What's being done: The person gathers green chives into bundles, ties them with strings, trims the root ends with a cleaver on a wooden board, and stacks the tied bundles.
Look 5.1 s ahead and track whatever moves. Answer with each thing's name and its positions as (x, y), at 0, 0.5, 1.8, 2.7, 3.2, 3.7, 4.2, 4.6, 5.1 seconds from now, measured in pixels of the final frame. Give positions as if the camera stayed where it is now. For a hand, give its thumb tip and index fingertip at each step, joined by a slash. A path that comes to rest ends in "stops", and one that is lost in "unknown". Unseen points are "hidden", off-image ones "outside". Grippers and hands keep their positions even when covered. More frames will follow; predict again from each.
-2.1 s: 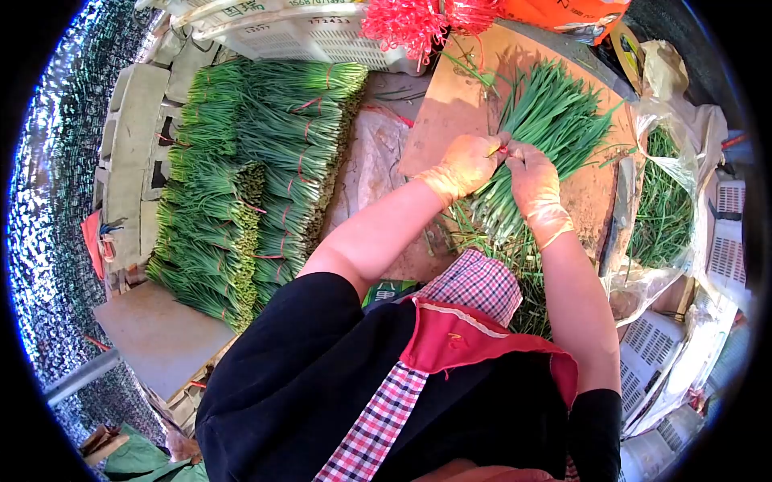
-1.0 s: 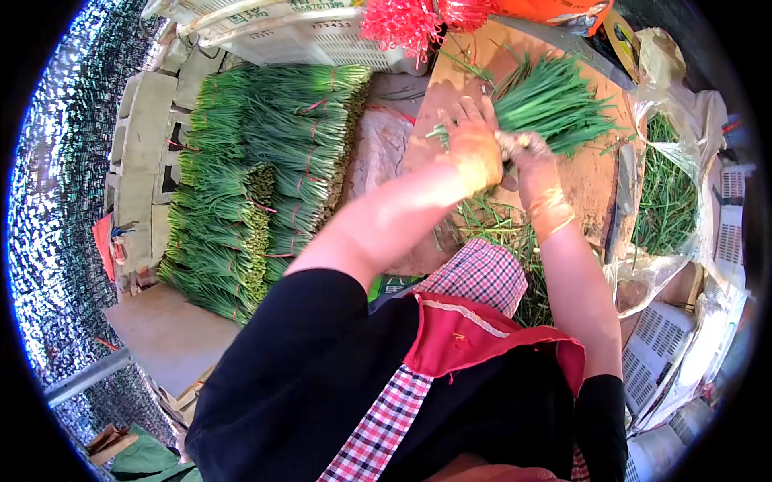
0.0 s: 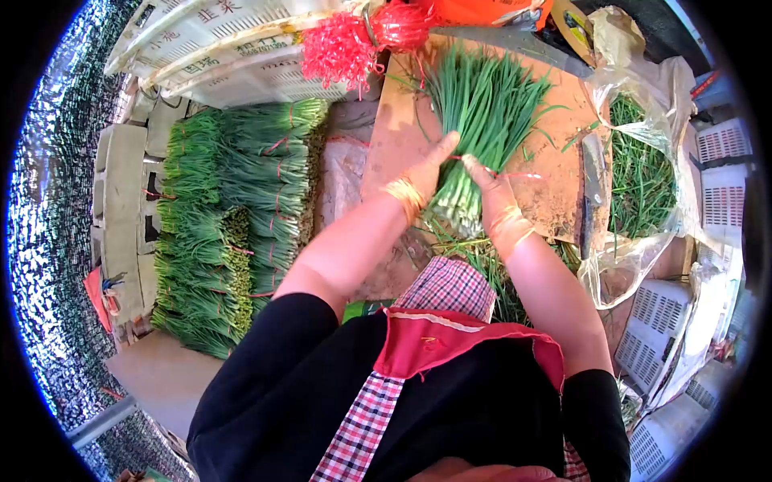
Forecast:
bundle of green chives tied with red string: (476, 135) (607, 147) (643, 180) (611, 145) (590, 160) stops
left hand: (455, 134)/(477, 152) (552, 163)/(516, 82) (583, 159)/(631, 151) (601, 129)/(603, 112) (509, 182)/(530, 147) (525, 218)/(476, 131) (505, 229)/(452, 146) (490, 239)/(439, 158) (501, 230)/(459, 150)
right hand: (471, 161)/(478, 149) (537, 195)/(558, 161) (684, 152)/(683, 136) (659, 135)/(665, 128) (568, 266)/(575, 241) (579, 222)/(586, 216) (585, 265)/(587, 261) (616, 220)/(611, 226) (564, 315)/(572, 324)

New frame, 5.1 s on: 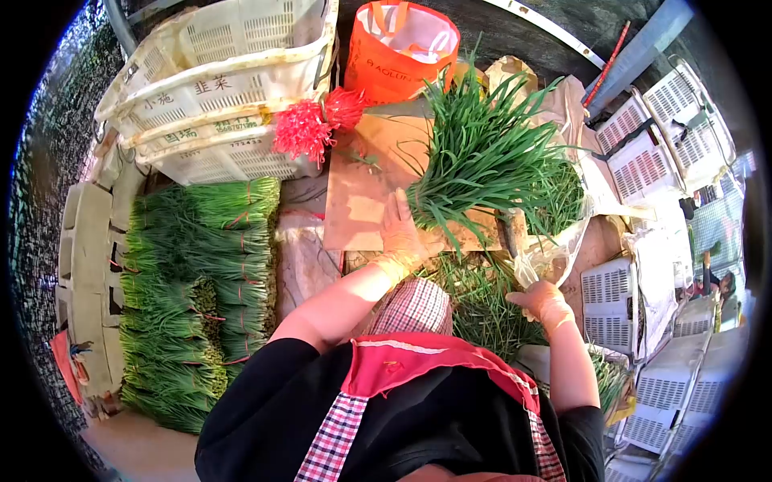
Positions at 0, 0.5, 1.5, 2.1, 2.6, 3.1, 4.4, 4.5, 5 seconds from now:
bundle of green chives tied with red string: (473, 157) (482, 153) (428, 198) (438, 199) (433, 204) (421, 209) (413, 208) (412, 208) (441, 188)
left hand: (438, 245)/(397, 190) (433, 166)/(447, 168) (387, 265)/(385, 262) (436, 233)/(438, 199) (429, 225)/(436, 192) (428, 208)/(437, 201) (421, 219)/(434, 202) (419, 219)/(439, 199) (424, 223)/(434, 189)
right hand: (510, 296)/(520, 303) (471, 195)/(465, 174) (421, 253)/(411, 215) (486, 213)/(475, 173) (476, 226)/(462, 185) (456, 216)/(461, 204) (460, 237)/(448, 193) (460, 238)/(448, 194) (457, 252)/(448, 194)

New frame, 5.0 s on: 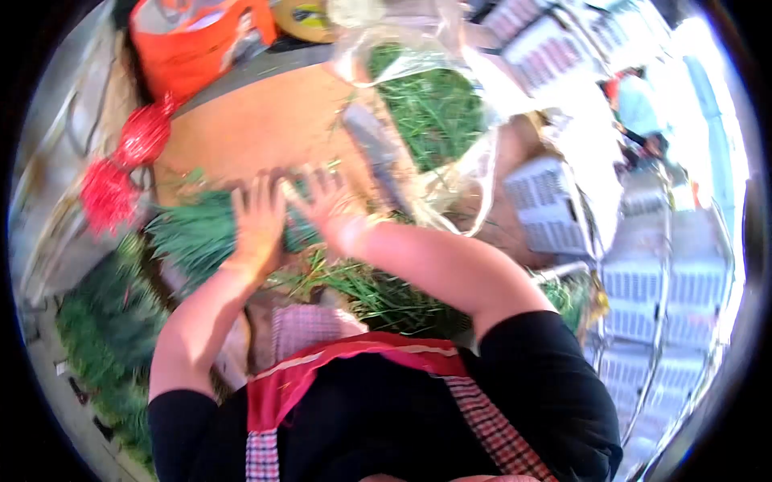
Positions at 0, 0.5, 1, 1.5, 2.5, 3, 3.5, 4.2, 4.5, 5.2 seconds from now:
bundle of green chives tied with red string: (241, 224) (252, 235) (229, 213) (240, 214) (248, 208) (245, 210) (251, 207) (247, 214) (241, 224) (265, 240)
left hand: (282, 223)/(274, 179) (271, 232)/(272, 190) (278, 213)/(237, 146) (272, 212)/(246, 158) (283, 208)/(263, 147) (284, 208)/(267, 150) (284, 205)/(264, 139) (281, 207)/(262, 140) (265, 216)/(255, 165) (294, 227)/(282, 179)
right hand: (330, 248)/(289, 184) (334, 208)/(288, 159) (320, 201)/(269, 148) (326, 182)/(323, 131) (334, 145)/(336, 140) (335, 171)/(334, 163) (376, 266)/(385, 253) (399, 165)/(396, 166) (455, 222)/(458, 226) (313, 252)/(304, 255)

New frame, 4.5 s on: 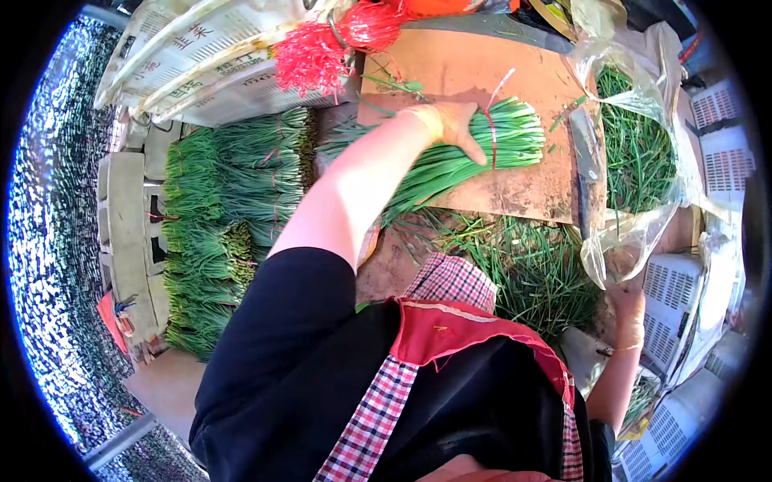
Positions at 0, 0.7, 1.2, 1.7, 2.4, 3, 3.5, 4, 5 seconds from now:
bundle of green chives tied with red string: (444, 154) (461, 182) (446, 160) (461, 170) (462, 166) (473, 173) (467, 167) (463, 162) (477, 163)
steel cleaver with dark handle: (586, 154) (586, 154) (586, 154) (586, 154) (586, 154) (586, 154) (586, 154) (586, 154) (571, 199)
left hand: (474, 160)/(481, 110) (495, 186)/(504, 138) (494, 157)/(501, 125) (506, 205)/(528, 122) (508, 202)/(529, 128) (507, 208)/(531, 126) (483, 203)/(525, 130) (497, 173)/(525, 136) (513, 196)/(526, 128)
right hand: (617, 269)/(616, 273) (512, 220)/(502, 217) (500, 209)/(498, 207) (508, 233)/(507, 225) (540, 175)/(543, 167) (544, 207)/(536, 209) (498, 215)/(483, 225) (505, 178)/(496, 187) (574, 246)/(574, 234)

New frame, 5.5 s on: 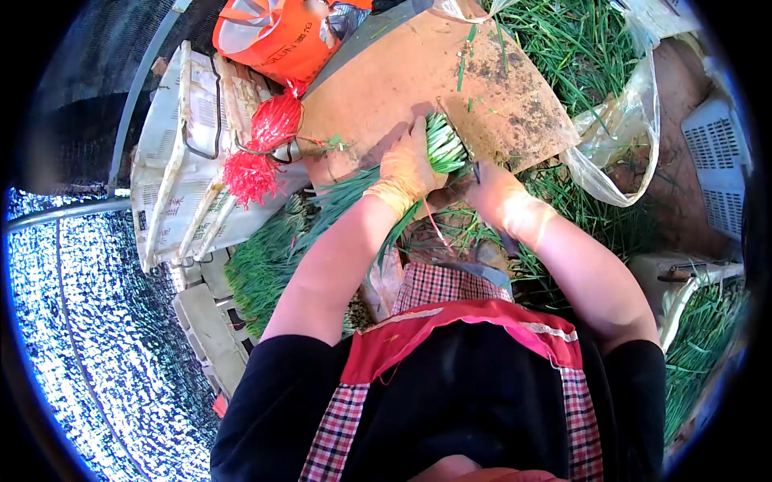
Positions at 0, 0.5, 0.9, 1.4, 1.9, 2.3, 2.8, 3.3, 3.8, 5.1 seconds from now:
bundle of green chives tied with red string: (388, 176) (379, 185) (361, 163) (362, 158) (367, 154) (365, 156) (358, 161) (375, 164) (375, 190) (492, 281)
steel cleaver with dark handle: (473, 163) (507, 131) (468, 141) (443, 126) (456, 118) (482, 85) (492, 105) (493, 108) hidden hidden
left hand: (443, 177)/(418, 114) (406, 142)/(415, 119) (425, 164)/(391, 95) (419, 153)/(393, 102) (423, 154)/(396, 100) (419, 157)/(391, 99) (420, 162)/(380, 91) (410, 156)/(386, 115) (242, 190)/(321, 128) (284, 259)/(337, 180)
right hand: (476, 188)/(482, 175) (515, 180)/(517, 171) (485, 197)/(491, 185) (457, 165)/(458, 164) (474, 154)/(477, 147) (509, 128)/(511, 99) (519, 160)/(525, 125) (568, 299)/(583, 278) (569, 339)/(639, 304) (607, 371)/(616, 357)

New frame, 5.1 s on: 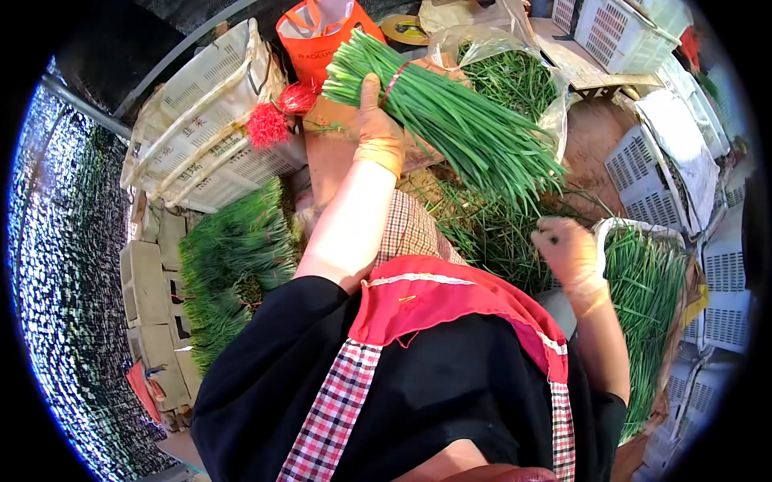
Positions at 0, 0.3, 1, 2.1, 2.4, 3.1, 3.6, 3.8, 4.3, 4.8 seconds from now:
bundle of green chives tied with red string: (446, 118) (441, 122) (469, 119) (431, 103) (422, 136) (339, 132) (267, 103) (245, 175) (187, 260) (202, 283)
left hand: (367, 73)/(391, 65) (365, 71)/(390, 58) (364, 81)/(395, 75) (339, 106)/(385, 84) (321, 104)/(364, 80) (236, 118)/(266, 86) (260, 176)/(188, 112) (214, 197)/(228, 166) (202, 256)/(199, 245) (210, 268)/(213, 288)
right hand: (540, 232)/(544, 224) (549, 175)/(568, 116) (550, 214)/(543, 210) (513, 238)/(516, 225) (522, 238)/(527, 227) (531, 139)/(529, 120) (309, 125)/(287, 73) (245, 150)/(211, 139) (274, 173)/(236, 171) (534, 138)/(515, 106)

